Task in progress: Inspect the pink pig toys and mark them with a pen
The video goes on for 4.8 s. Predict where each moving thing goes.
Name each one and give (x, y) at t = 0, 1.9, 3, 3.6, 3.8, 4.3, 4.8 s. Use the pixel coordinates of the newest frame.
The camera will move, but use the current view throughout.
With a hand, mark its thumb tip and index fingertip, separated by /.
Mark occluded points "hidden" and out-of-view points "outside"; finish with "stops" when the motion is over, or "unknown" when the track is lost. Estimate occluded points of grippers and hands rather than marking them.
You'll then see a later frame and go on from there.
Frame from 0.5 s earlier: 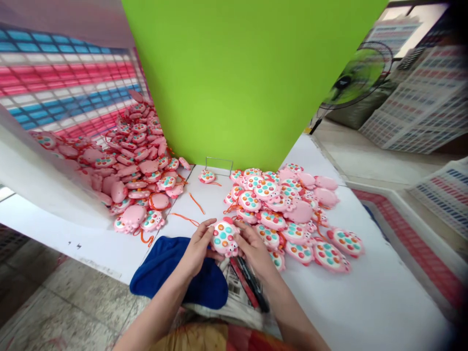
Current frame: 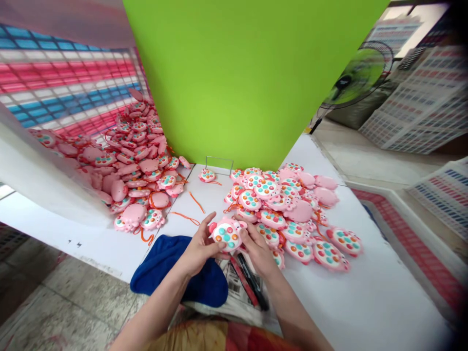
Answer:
pink pig toy: (227, 235) (228, 242) (216, 191) stops
pink pig toy: (167, 180) (167, 180) (167, 179) (189, 200) (197, 207) (224, 234) (220, 241)
left hand: (226, 241)/(217, 216) (231, 245)/(221, 232) (189, 191)/(183, 177) (189, 215)/(196, 202) (215, 244)/(226, 225) (214, 234)/(212, 221) (221, 243)/(215, 218)

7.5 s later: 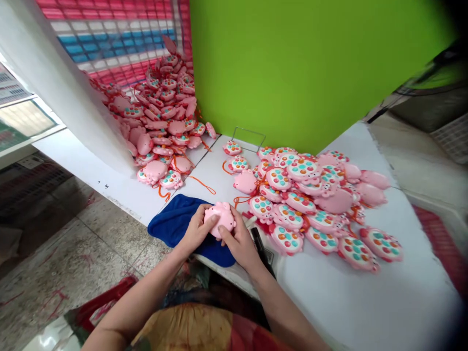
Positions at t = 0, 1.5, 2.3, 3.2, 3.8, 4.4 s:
pink pig toy: (220, 219) (191, 224) (194, 218) (204, 221) (218, 195) (230, 199)
blue cloth: (183, 224) (163, 217) stops
left hand: (217, 214)/(215, 212) (185, 216)/(190, 212) (176, 213)/(189, 204) (202, 232)/(194, 203) (218, 206)/(213, 178) (165, 174)/(153, 161)
right hand: (220, 229)/(226, 205) (198, 219)/(196, 219) (201, 231)/(203, 211) (208, 219)/(208, 206) (218, 210)/(212, 205) (197, 208)/(194, 205)

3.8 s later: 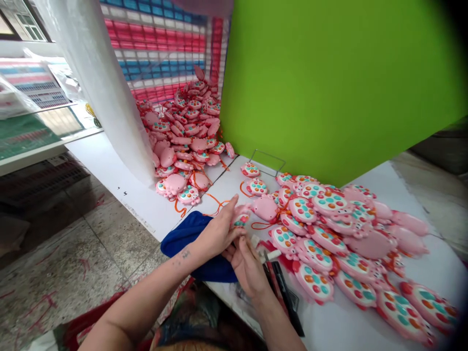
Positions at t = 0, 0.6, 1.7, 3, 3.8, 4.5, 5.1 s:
pink pig toy: (241, 218) (252, 224) stops
pink pig toy: (174, 183) (177, 181) (216, 236) (227, 257) (221, 258) (224, 257) (275, 338)
black marker pen: (288, 299) (288, 299) (288, 299) (288, 299) (287, 291) (285, 285) (289, 287)
left hand: (246, 233)/(241, 200) (184, 188)/(175, 173) (211, 228)/(211, 218) (233, 259)/(222, 237) (227, 258)/(218, 243) (229, 259)/(220, 242) outside/(291, 342)
right hand: (243, 237)/(234, 228) (219, 230)/(214, 225) (222, 233)/(220, 223) (295, 279)/(290, 271) (270, 274)/(258, 260) (287, 287)/(287, 278) (290, 296)/(286, 280)

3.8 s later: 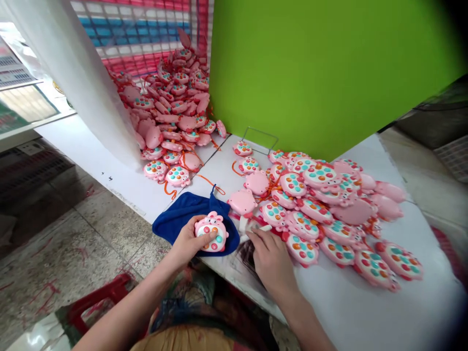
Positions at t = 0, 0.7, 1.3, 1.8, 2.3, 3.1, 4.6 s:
pink pig toy: (211, 233) (214, 232) (261, 297) (262, 309) (218, 240) stops
black marker pen: (275, 256) (274, 252) (278, 253) (269, 255) (303, 227) (255, 240) (253, 241)
left hand: (217, 232)/(209, 220) (220, 233)/(211, 219) (264, 326)/(277, 299) (269, 337)/(274, 308) (224, 242)/(220, 228) (225, 234)/(218, 222) (225, 235)/(218, 222)
right hand: (259, 244)/(248, 233) (274, 254)/(275, 246) (277, 259)/(273, 246) (246, 257)/(247, 264) (305, 217)/(287, 217) (233, 232)/(236, 229) (232, 234)/(234, 230)

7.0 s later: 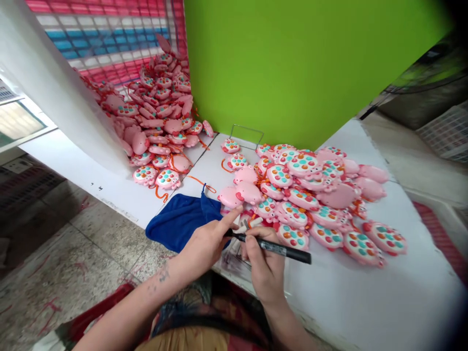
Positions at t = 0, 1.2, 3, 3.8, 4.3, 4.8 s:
pink pig toy: (168, 179) (168, 177) (221, 207) (217, 160) stops
pink pig toy: (181, 163) (181, 163) (181, 163) (182, 162) (223, 202) (218, 209)
black marker pen: (272, 248) (210, 224) (212, 235) stops
left hand: (226, 238)/(240, 209) (180, 180)/(177, 172) (225, 213)/(217, 188) (189, 166)/(184, 156) (226, 206)/(218, 190) (227, 219)/(215, 192)
right hand: (249, 238)/(247, 238) (217, 227)/(209, 209) unknown

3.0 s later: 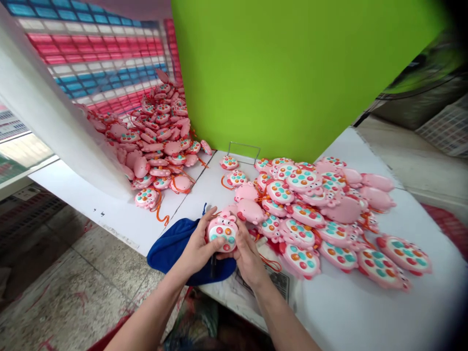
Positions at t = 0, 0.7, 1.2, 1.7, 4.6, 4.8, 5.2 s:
pink pig toy: (222, 232) (216, 181) stops
pink pig toy: (181, 182) (183, 182) (225, 225) (221, 233) (256, 190) stops
pink pig toy: (146, 198) (146, 198) (146, 198) (146, 198) (223, 231) (220, 234) (217, 237)
left hand: (227, 239)/(217, 210) (190, 187)/(184, 177) (227, 231)/(219, 212) (230, 246)/(216, 214) (218, 232)/(212, 213) (215, 229)/(213, 217) (226, 257)/(214, 219)

